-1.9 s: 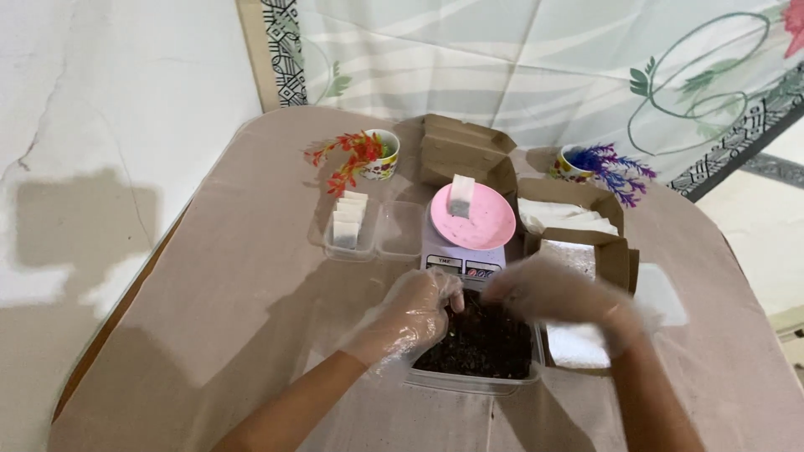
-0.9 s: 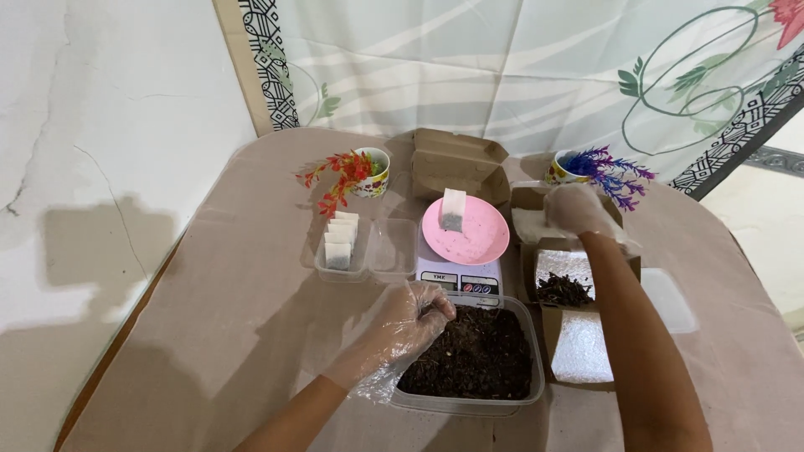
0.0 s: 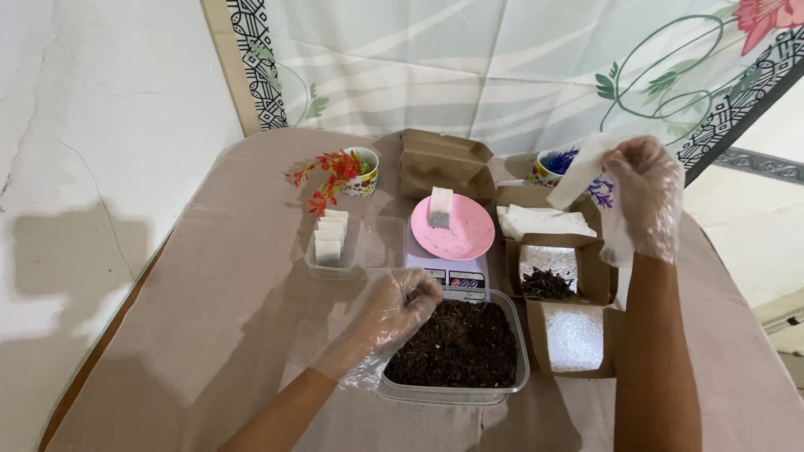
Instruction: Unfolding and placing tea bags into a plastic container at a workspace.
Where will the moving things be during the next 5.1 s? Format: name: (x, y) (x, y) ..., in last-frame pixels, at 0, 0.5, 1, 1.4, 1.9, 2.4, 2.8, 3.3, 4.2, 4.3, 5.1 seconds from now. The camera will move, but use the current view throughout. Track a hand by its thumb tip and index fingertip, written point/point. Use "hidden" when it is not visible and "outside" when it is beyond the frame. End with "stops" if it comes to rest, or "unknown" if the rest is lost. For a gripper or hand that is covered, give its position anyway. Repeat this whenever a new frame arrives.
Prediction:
empty white tea bag: (579, 172) (454, 274) (453, 274) (466, 269) (479, 267) (459, 281) (467, 285) (456, 286) (477, 281) (454, 288) (480, 262)
left hand: (432, 301)/(439, 295) (448, 280)/(444, 278) (451, 303)/(441, 298) (443, 303)/(431, 300) (432, 292)/(423, 286) (460, 310)/(460, 283) (462, 314)/(448, 292) (455, 317)/(449, 308) (460, 343)/(458, 283) (473, 328)/(465, 278) (441, 285)/(453, 314)
right hand: (600, 155)/(606, 157) (468, 245)/(473, 247) (448, 264)/(454, 263) (463, 273)/(465, 259) (491, 264)/(493, 252) (470, 286)/(471, 265) (470, 272)/(485, 264) (463, 272)/(478, 265) (492, 273)/(503, 261) (465, 286)/(475, 273) (494, 261)/(504, 268)

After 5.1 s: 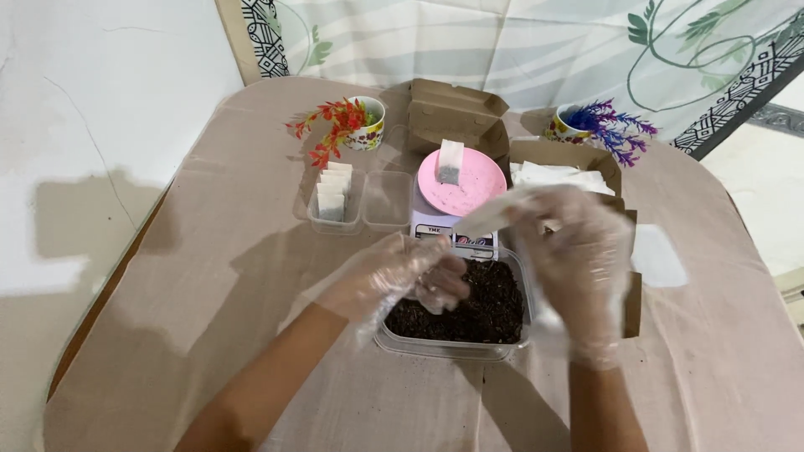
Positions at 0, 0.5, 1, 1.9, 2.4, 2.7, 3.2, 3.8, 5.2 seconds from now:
empty white tea bag: (490, 213) (426, 240) (447, 245) (446, 248) (449, 251) (449, 248) (433, 241) (452, 258) (453, 239)
left hand: (447, 239)/(458, 269) (422, 220)/(424, 215) (446, 236)/(453, 224) (415, 229)/(433, 233) (448, 228)/(436, 249) (425, 224)/(434, 232) (426, 214)/(428, 219) (456, 261)/(451, 261) (458, 248)/(448, 233)
right hand: (506, 213)/(515, 220) (431, 275)/(435, 274) (445, 232)/(464, 209) (442, 240)/(458, 224) (461, 225)/(470, 223) (433, 243)/(435, 233) (428, 283)/(428, 284) (456, 245)/(461, 236) (452, 261)/(459, 248)

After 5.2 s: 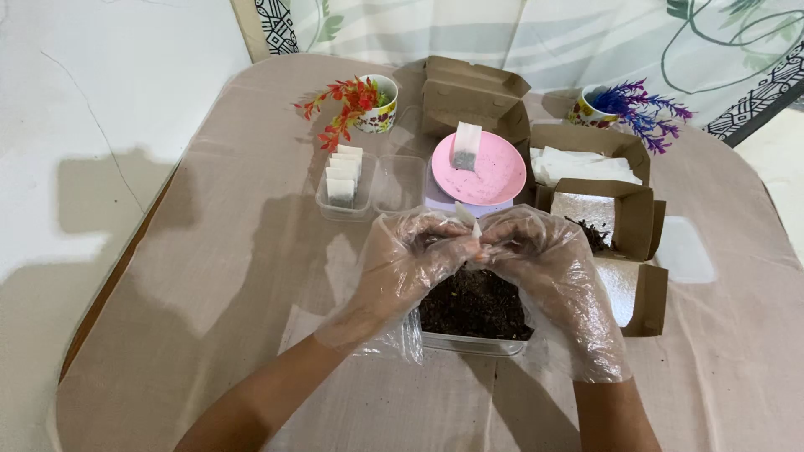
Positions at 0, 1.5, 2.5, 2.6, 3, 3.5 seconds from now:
left hand: (476, 242)/(465, 225) (464, 240)/(462, 231) (471, 242)/(463, 189) (467, 242)/(468, 207) (476, 239)/(480, 240) (432, 231)/(471, 246)
right hand: (469, 255)/(476, 241) (476, 245)/(477, 234) (498, 235)/(501, 222) (493, 234)/(503, 225) (485, 237)/(483, 232) (484, 225)/(483, 229)

